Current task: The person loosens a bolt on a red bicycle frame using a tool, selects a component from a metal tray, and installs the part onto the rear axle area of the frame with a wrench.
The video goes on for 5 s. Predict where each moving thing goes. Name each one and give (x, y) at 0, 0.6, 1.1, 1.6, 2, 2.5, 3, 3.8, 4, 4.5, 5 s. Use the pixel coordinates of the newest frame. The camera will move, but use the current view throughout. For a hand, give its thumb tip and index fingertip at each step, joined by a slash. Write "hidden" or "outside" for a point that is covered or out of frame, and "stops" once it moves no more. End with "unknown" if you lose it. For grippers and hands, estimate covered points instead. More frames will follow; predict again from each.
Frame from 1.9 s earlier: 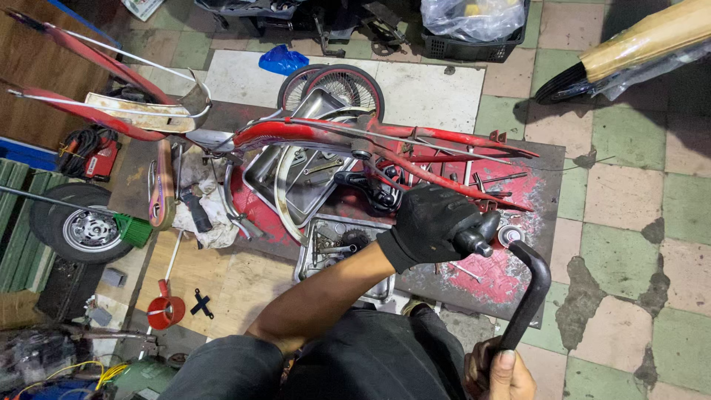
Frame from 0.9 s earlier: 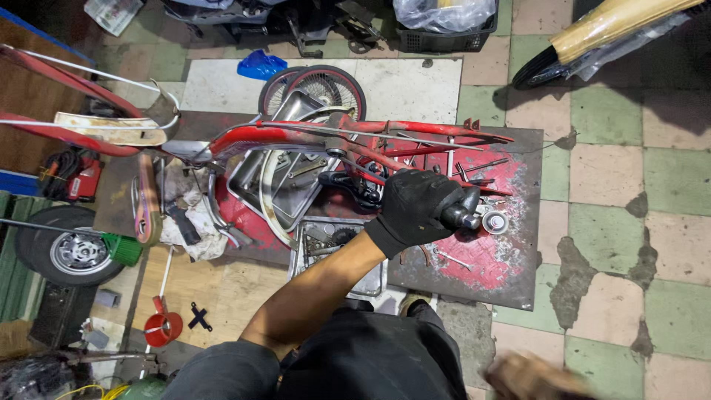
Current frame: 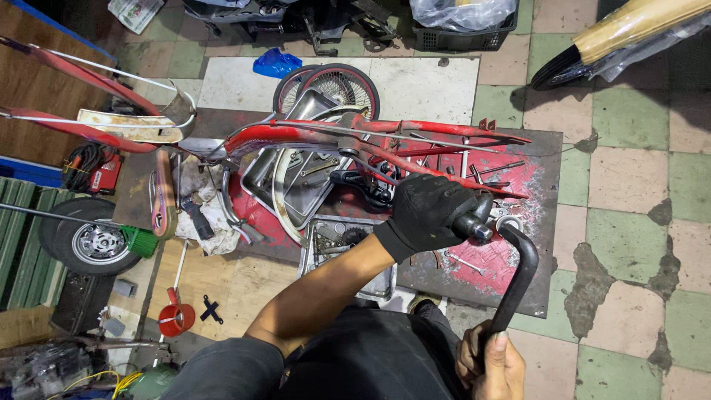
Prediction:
black L-shaped steel bar: (518, 284) (513, 284) (503, 283) (567, 315) (528, 285) (520, 304) (537, 300) (491, 275) (477, 277) (431, 341) (422, 376)
metal-capped screwdriver: (474, 230) (474, 230) (467, 213) (459, 211) (463, 235) (466, 226) (467, 232) (311, 208) (366, 261) (274, 245) (276, 244)
left hand: (475, 217)/(474, 201) (482, 216)/(475, 202) (472, 206)/(467, 190) (462, 200)/(460, 195) (460, 229)/(464, 205) (470, 207)/(464, 201) (466, 222)/(462, 216) (350, 201)/(341, 203) (377, 265)/(378, 243) (294, 247)/(285, 241) (281, 256)/(279, 241)
right hand: (504, 338)/(475, 352) (499, 335)/(472, 351) (495, 336)/(469, 351) (528, 360)/(492, 368) (508, 336)/(480, 354) (493, 350)/(469, 363) (493, 341)/(476, 361) (481, 321)/(463, 344) (456, 325)/(437, 343) (393, 369)/(376, 380) outside

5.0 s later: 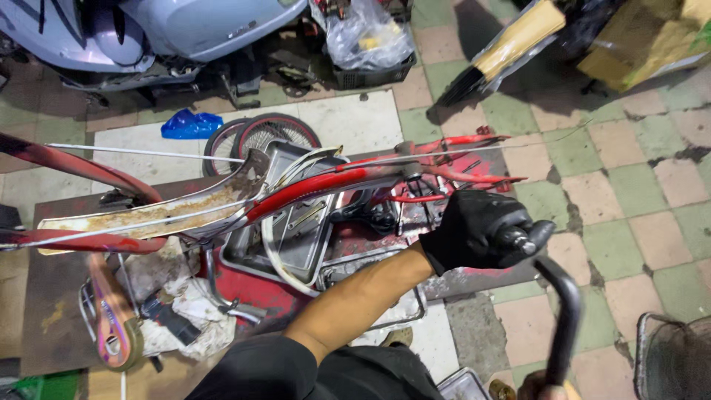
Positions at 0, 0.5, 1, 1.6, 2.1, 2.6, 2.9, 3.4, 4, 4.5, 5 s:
black L-shaped steel bar: (564, 331) (639, 343) outside (673, 334) (684, 362) (663, 338) outside outside outside outside (702, 331)
metal-capped screwdriver: (514, 238) (532, 234) (535, 233) (545, 253) (544, 246) (549, 244) (541, 262) (548, 258) (549, 247) (550, 240) (528, 270)
left hand: (538, 243)/(518, 233) (564, 226)/(535, 233) (543, 233)/(539, 221) (556, 252)/(555, 233) (559, 245)/(555, 234) (554, 245)/(557, 229) (552, 263)/(541, 255) (566, 259)/(557, 249) (559, 247)/(554, 235) (563, 243)/(553, 241) (535, 271)/(522, 266)
right hand: (555, 380)/(526, 393) (577, 372)/(555, 378) (609, 365)/(575, 378) (597, 376)/(575, 397) (567, 380)/(547, 393) (562, 371)/(544, 380) (585, 374)/(563, 388) (577, 378)/(548, 385) (568, 372)/(545, 375) (585, 361)/(562, 374) (557, 347)/(548, 368)

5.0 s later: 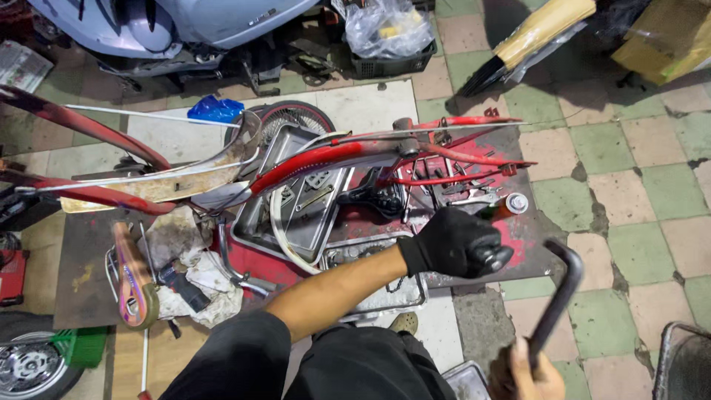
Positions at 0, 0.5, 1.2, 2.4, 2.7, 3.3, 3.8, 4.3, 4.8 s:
black L-shaped steel bar: (559, 302) (477, 294) (480, 261) (467, 238) (470, 231) (470, 238) stops
metal-capped screwdriver: (487, 257) (472, 352) (518, 273) (472, 272) (472, 268) (469, 258) (463, 260) (465, 260) (459, 261)
left hand: (493, 257)/(481, 252) (470, 341)/(488, 329) (512, 286)/(501, 276) (475, 259)/(466, 255) (473, 255)/(464, 251) (467, 167)/(449, 143) (464, 176)/(446, 155) (464, 179)/(449, 153) (458, 179)/(443, 151)
right hand: (521, 340)/(509, 360) (475, 334)/(462, 333) (484, 284)/(483, 294) (472, 255)/(478, 253) (469, 250)/(476, 237) (454, 271)/(454, 260) (457, 270)/(458, 260) (457, 280)/(458, 270) (455, 276)/(456, 266)

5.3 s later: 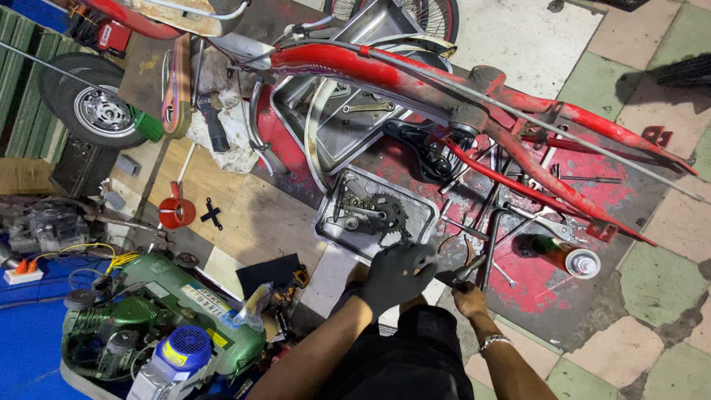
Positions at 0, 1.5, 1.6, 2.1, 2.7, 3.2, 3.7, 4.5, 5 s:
metal-capped screwdriver: (469, 268) hidden (470, 284) stops
left hand: (436, 264)/(432, 251) (498, 328)/(501, 305) (447, 316)/(450, 300) (449, 259)/(444, 250) (480, 170)/(460, 162) (461, 191)/(452, 181) (448, 215)/(442, 209) (344, 229)/(346, 230) (339, 242)/(339, 240)
right hand: (451, 286)/(457, 284) (454, 305)/(452, 307) (456, 304)/(455, 306) (449, 294)/(452, 292) (453, 305)/(454, 305) (454, 296)/(453, 297) (449, 300)/(452, 298) (445, 310)/(446, 309) (418, 311)/(419, 312)

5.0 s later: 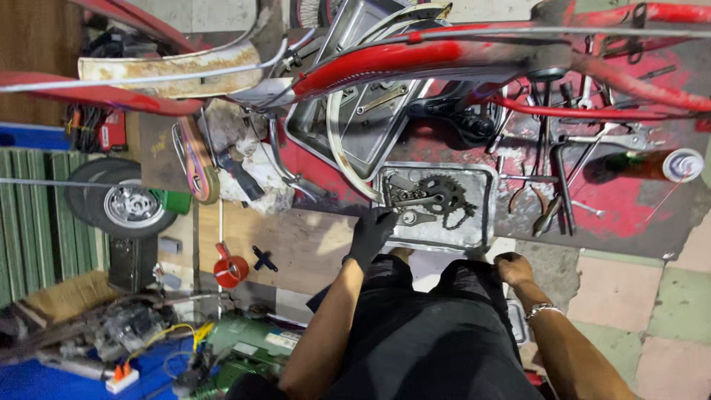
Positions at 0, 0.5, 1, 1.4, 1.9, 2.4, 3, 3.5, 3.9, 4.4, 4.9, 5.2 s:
left hand: (394, 217)/(393, 217) (376, 191)/(375, 195) (364, 182)/(365, 189) (341, 174)/(342, 182) (392, 232)/(389, 240) (484, 195)/(477, 192) (566, 116)/(545, 107) (591, 91)/(571, 85) (598, 110)/(579, 108) (470, 261)/(465, 259) (388, 243)/(387, 239) (289, 210)/(289, 201)
right hand: (493, 256)/(494, 257) (422, 268)/(428, 269) (438, 290)/(447, 291) (420, 281)/(427, 279) (445, 283)/(452, 280) (512, 269)/(512, 264) (578, 322)/(571, 320) (555, 285)/(549, 283) (563, 292)/(559, 291) (539, 255)/(531, 253) (437, 243)/(432, 239) (403, 250)/(398, 246)

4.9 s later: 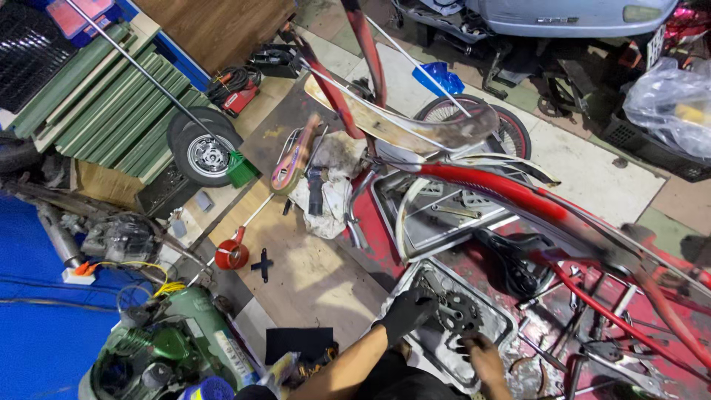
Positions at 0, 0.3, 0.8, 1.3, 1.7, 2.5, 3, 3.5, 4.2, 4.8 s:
left hand: (435, 305)/(433, 302) (389, 225)/(392, 219) (374, 194)/(376, 188) (352, 165)/(354, 157) (359, 148)/(355, 119) (360, 155)/(366, 148) (397, 241)/(403, 241) (463, 298)/(463, 296) (462, 305)/(460, 301) (362, 192)/(365, 191)
right hand: (465, 337)/(460, 331) (432, 321)/(428, 317) (423, 334)/(420, 333) (383, 210)/(397, 194) (377, 150)/(388, 141) (392, 141)/(393, 145) (394, 295)/(412, 294) (491, 348)/(489, 351) (573, 385)/(581, 396) (424, 315)/(420, 315)

